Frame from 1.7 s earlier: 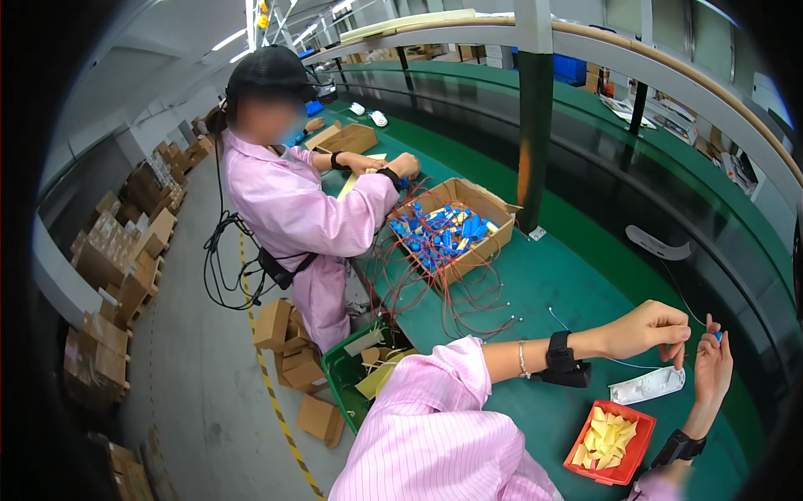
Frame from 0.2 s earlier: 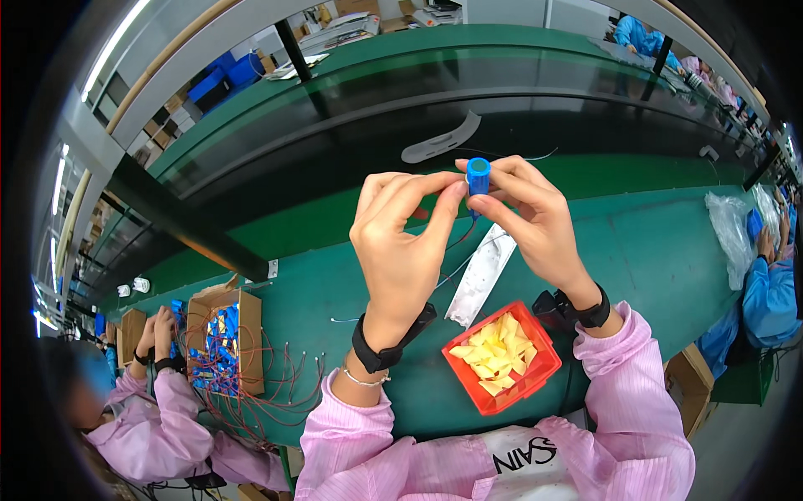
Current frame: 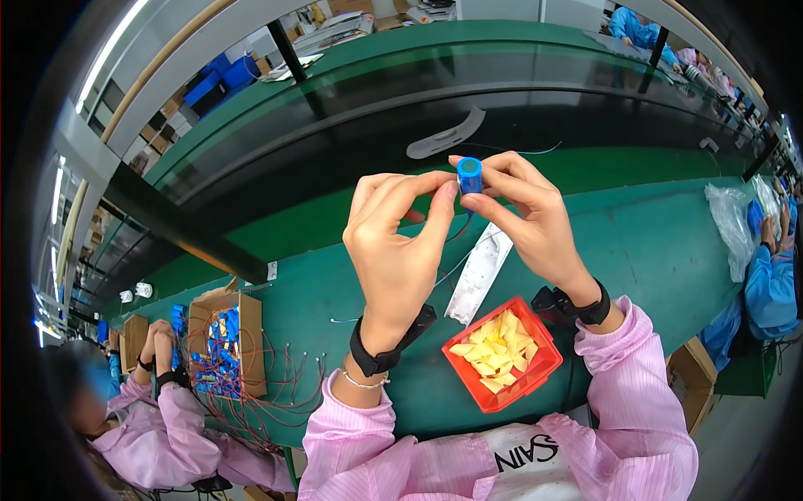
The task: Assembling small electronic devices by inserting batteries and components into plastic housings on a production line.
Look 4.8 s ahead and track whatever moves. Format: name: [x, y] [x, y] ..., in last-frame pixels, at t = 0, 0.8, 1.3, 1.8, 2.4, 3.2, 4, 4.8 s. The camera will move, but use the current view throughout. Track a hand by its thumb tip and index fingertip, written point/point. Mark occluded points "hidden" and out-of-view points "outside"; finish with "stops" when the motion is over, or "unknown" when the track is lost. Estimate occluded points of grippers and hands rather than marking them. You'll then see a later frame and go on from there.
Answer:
blue battery with red lead: [469, 177] [497, 163] [617, 97] [610, 107] [490, 157] [469, 154] [518, 156] hidden
white curved plastic housing: [479, 273] [479, 273] [479, 273] [485, 256] [469, 139] [462, 141] [522, 162] [484, 136]
left hand: [451, 189]/[447, 181] [406, 177]/[420, 173] [504, 345]/[489, 337] [496, 227]/[498, 247] [439, 143]/[472, 130] [438, 154]/[472, 139] [504, 167]/[501, 148] [341, 192]/[341, 187]
right hand: [472, 206]/[460, 170] [507, 166]/[483, 132] [630, 107]/[612, 82] [621, 115]/[605, 94] [498, 173]/[497, 141] [492, 178]/[495, 139] [527, 146]/[520, 117] [587, 131]/[560, 122]

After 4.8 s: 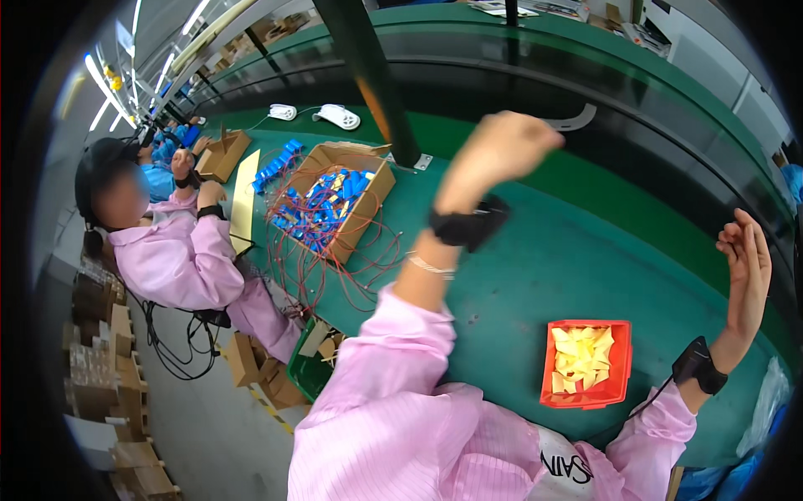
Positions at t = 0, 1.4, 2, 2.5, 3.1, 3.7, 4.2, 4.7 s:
blue battery with red lead: hidden [647, 215] [671, 199] [673, 204] [666, 199] [641, 193] [635, 190] [626, 191]
yellow tape backing strip: hidden [642, 214] [666, 196] hidden hidden hidden hidden hidden
left hand: [546, 136]/[540, 132] [662, 266]/[656, 265] [662, 193]/[663, 183] [663, 196]/[663, 184] [631, 181]/[628, 172] [625, 184]/[616, 173] [579, 167]/[579, 173] unknown
right hand: [747, 230]/[733, 208] [661, 202]/[633, 193] [672, 210]/[670, 170] [670, 216]/[672, 177] [659, 217]/[664, 175] [637, 208]/[642, 186] [635, 207]/[636, 195] [626, 214]/[626, 203]

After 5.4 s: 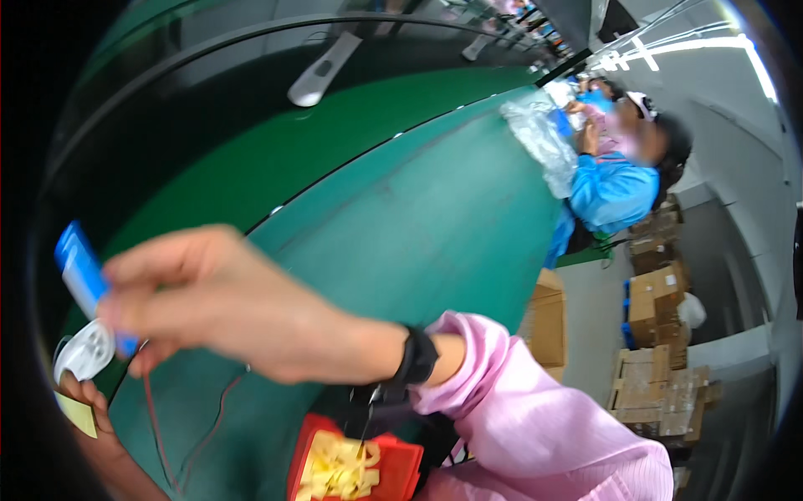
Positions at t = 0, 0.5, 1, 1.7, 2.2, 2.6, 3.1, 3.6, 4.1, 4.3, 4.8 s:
blue battery with red lead: [94, 288] [159, 95] [170, 151] [105, 261] [84, 291] [142, 389] [154, 440] [166, 474] stops
white curved plastic housing: [84, 352] [84, 352] [113, 285] hidden hidden hidden [54, 301] [154, 413] stops
white curved plastic housing: hidden hidden hidden hidden hidden hidden hidden hidden outside [223, 463] [223, 463]
right hand: [112, 311]/[102, 313] [264, 99]/[218, 76] [208, 170]/[191, 136] [152, 296]/[149, 222] [161, 335]/[119, 281] [125, 341]/[127, 134] [556, 24]/outside [538, 35]/outside [503, 18]/outside outside [421, 29]/outside

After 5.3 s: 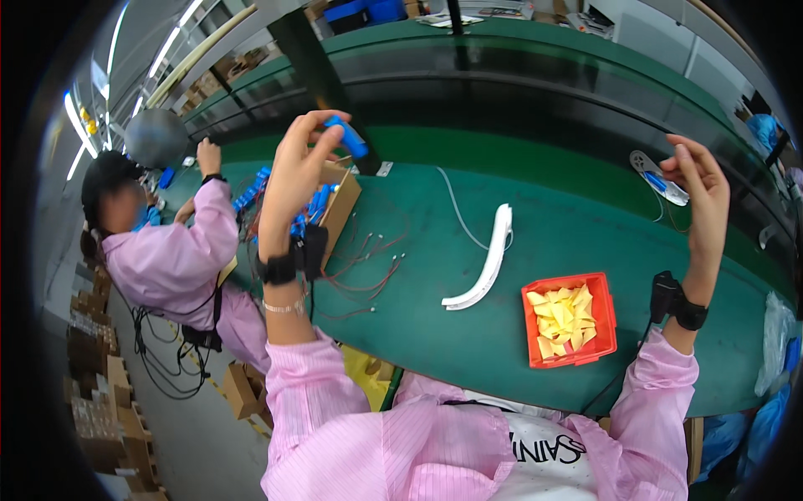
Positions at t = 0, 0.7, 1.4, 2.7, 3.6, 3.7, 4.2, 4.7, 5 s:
blue battery with red lead: [348, 137] [594, 157] [611, 158] [599, 161] [594, 224] [594, 226] [594, 226] [589, 230] [671, 204]
yellow tape backing strip: hidden [591, 163] [605, 164] hidden [583, 231] [582, 233] [582, 231] [576, 233] [570, 243]
left hand: [339, 128]/[343, 119] [585, 156]/[574, 136] [596, 163]/[594, 153] [585, 160]/[581, 155] [583, 226]/[584, 218] [576, 232]/[577, 225] [576, 231]/[574, 226] [572, 230]/[570, 227] [563, 238]/[559, 240]
right hand: [680, 150]/[667, 139] [598, 180]/[591, 152] [605, 169]/[615, 137] [600, 182]/[608, 143] [600, 245]/[605, 208] [595, 251]/[602, 213] [593, 248]/[602, 211] [591, 251]/[598, 214] [677, 213]/[673, 186]

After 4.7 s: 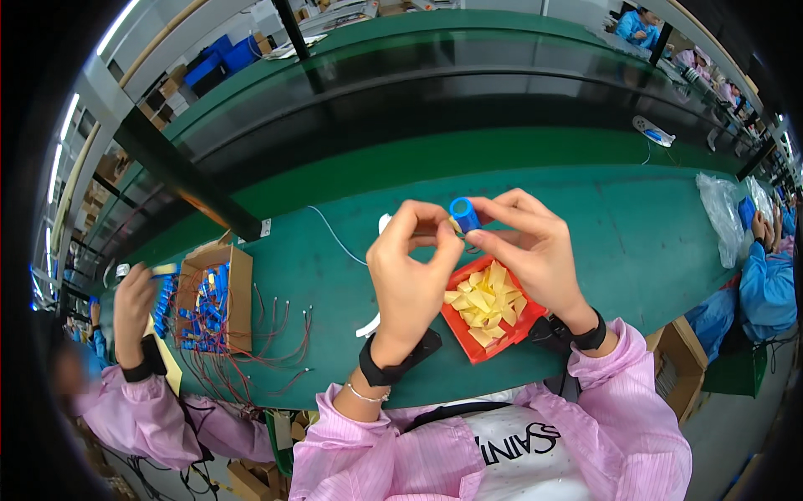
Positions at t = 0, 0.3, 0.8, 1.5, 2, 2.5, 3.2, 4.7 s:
blue battery with red lead: [465, 217] [552, 148] [567, 116] [438, 146] [431, 159] [432, 179] [428, 134] hidden
white curved plastic housing: [379, 276] [379, 276] [389, 276] [417, 132] [425, 139] [443, 163] [446, 133] [442, 100]
blue battery with red lead: hidden [283, 276] [283, 276] [283, 276] [283, 276] [283, 276] [283, 276] [463, 152]
yellow tape backing strip: hidden [284, 274] [284, 274] [284, 274] [284, 274] [284, 274] [284, 274] [453, 146]
left hand: [449, 224]/[446, 222] [445, 233]/[443, 236] [398, 267]/[365, 269] [378, 127]/[421, 111] [393, 141]/[429, 119] [388, 146]/[434, 131] [439, 146]/[433, 127] [443, 156]/[445, 145]
right hand: [477, 237]/[469, 196] [561, 155]/[548, 128] [578, 120]/[567, 105] [446, 153]/[443, 124] [446, 170]/[438, 142] [444, 156]/[466, 114] [453, 124]/[441, 114] [469, 162]/[457, 137]

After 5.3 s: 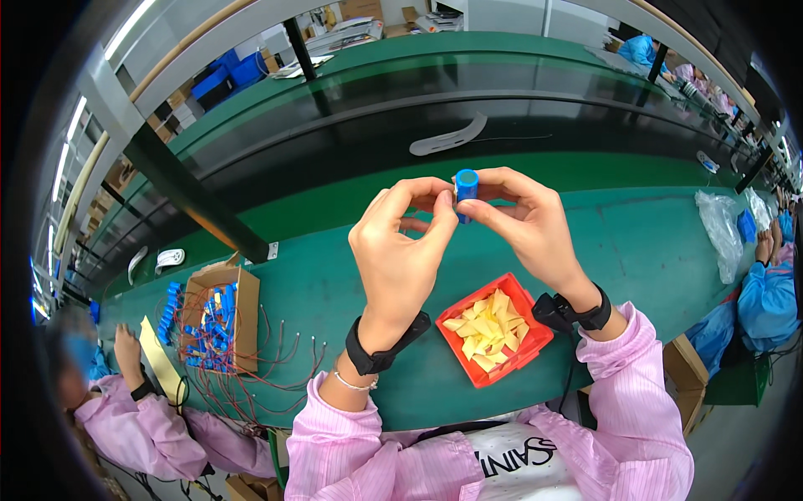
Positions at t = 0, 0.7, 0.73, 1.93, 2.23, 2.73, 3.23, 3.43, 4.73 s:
blue battery with red lead: [465, 193] [469, 188] [471, 188] [606, 100] [604, 92] [684, 115] [632, 96] [584, 92] [454, 219]
white curved plastic housing: [169, 258] [169, 258] [169, 258] [169, 258] [169, 258] [169, 258] [221, 174] [196, 142] [443, 208]
yellow tape backing strip: [454, 192] [454, 183] [456, 187] [461, 293] stops
left hand: [448, 197]/[447, 187] [442, 183]/[443, 181] [448, 183]/[447, 179] [354, 265]/[341, 258] [295, 207]/[267, 204] [258, 224]/[252, 229] [237, 202]/[234, 212] [244, 181]/[244, 189] [399, 136]/[399, 171]
right hand: [470, 205]/[462, 177] [473, 200]/[458, 175] [478, 197]/[461, 173] [625, 125]/[598, 99] [622, 120]/[594, 95] [689, 164]/[672, 132] [647, 138]/[631, 115] [601, 131]/[586, 110] [473, 235]/[473, 209]

